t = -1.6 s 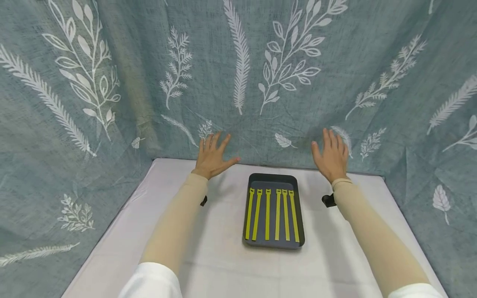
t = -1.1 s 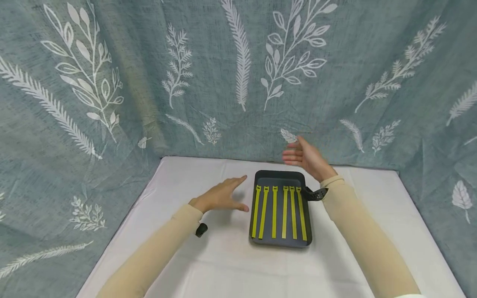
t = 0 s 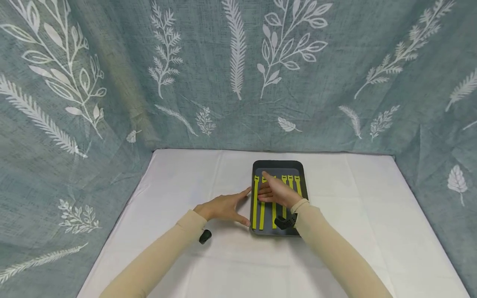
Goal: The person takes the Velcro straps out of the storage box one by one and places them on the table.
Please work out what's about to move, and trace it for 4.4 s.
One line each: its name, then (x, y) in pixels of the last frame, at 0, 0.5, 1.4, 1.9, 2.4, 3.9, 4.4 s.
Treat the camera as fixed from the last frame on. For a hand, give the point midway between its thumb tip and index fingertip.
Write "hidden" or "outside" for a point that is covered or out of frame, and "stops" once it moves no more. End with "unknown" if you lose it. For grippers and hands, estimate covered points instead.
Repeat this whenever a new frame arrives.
yellow Velcro strap: (255, 202) (254, 202) (251, 204) (251, 204) (252, 203) (257, 190) (263, 181)
right hand: (251, 179) (246, 180) (241, 188) (241, 188) (242, 187) (248, 175) (254, 165)

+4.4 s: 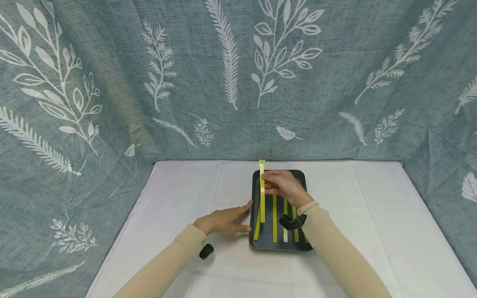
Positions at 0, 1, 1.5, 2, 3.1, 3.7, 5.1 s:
yellow Velcro strap: (262, 191) (312, 177) (339, 183) (346, 188) (330, 201) (322, 202) (325, 202)
right hand: (252, 175) (287, 160) (301, 162) (309, 166) (308, 187) (305, 191) (307, 195)

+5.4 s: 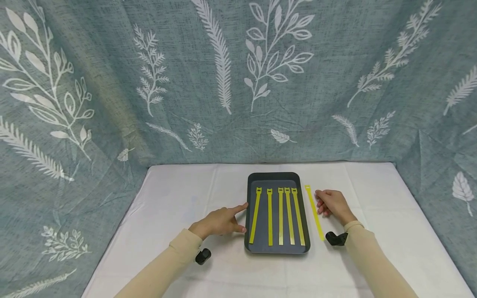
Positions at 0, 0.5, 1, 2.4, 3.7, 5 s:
right hand: (304, 194) (310, 182) (300, 156) (263, 164) (251, 190) (239, 201)

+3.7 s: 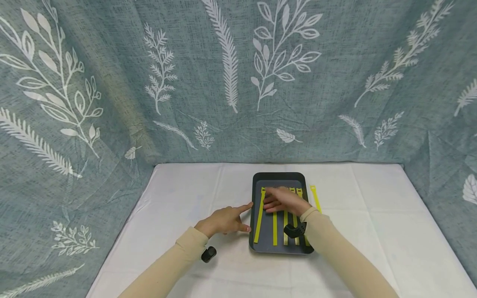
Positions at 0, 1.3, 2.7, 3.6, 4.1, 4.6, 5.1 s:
yellow Velcro strap: (260, 214) (254, 215) (254, 216) (259, 206) (264, 191) (271, 183) (282, 180)
right hand: (256, 189) (244, 200) (245, 200) (247, 188) (253, 173) (260, 165) (271, 161)

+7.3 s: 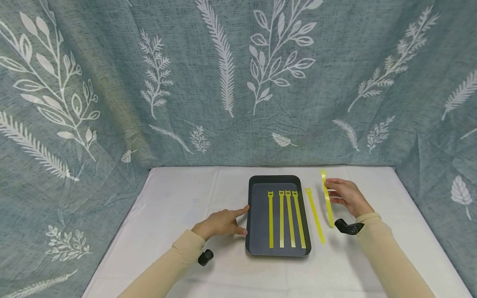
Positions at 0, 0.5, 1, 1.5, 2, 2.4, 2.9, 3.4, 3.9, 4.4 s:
yellow Velcro strap: (327, 199) (327, 206) (325, 210) (321, 215) stops
right hand: (312, 179) (311, 190) (310, 192) (308, 197) (308, 198) (310, 197) (301, 176) (282, 176) (271, 190) (264, 197)

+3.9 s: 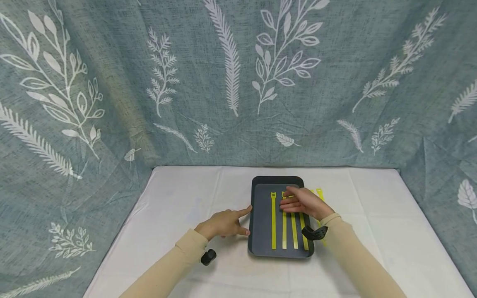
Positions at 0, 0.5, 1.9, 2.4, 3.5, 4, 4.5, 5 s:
yellow Velcro strap: (274, 220) (273, 220) (256, 224) (253, 223) (254, 217) (260, 204) (267, 193) (275, 188)
right hand: (274, 190) (267, 196) (249, 204) (242, 205) (244, 203) (250, 190) (257, 179) (265, 173)

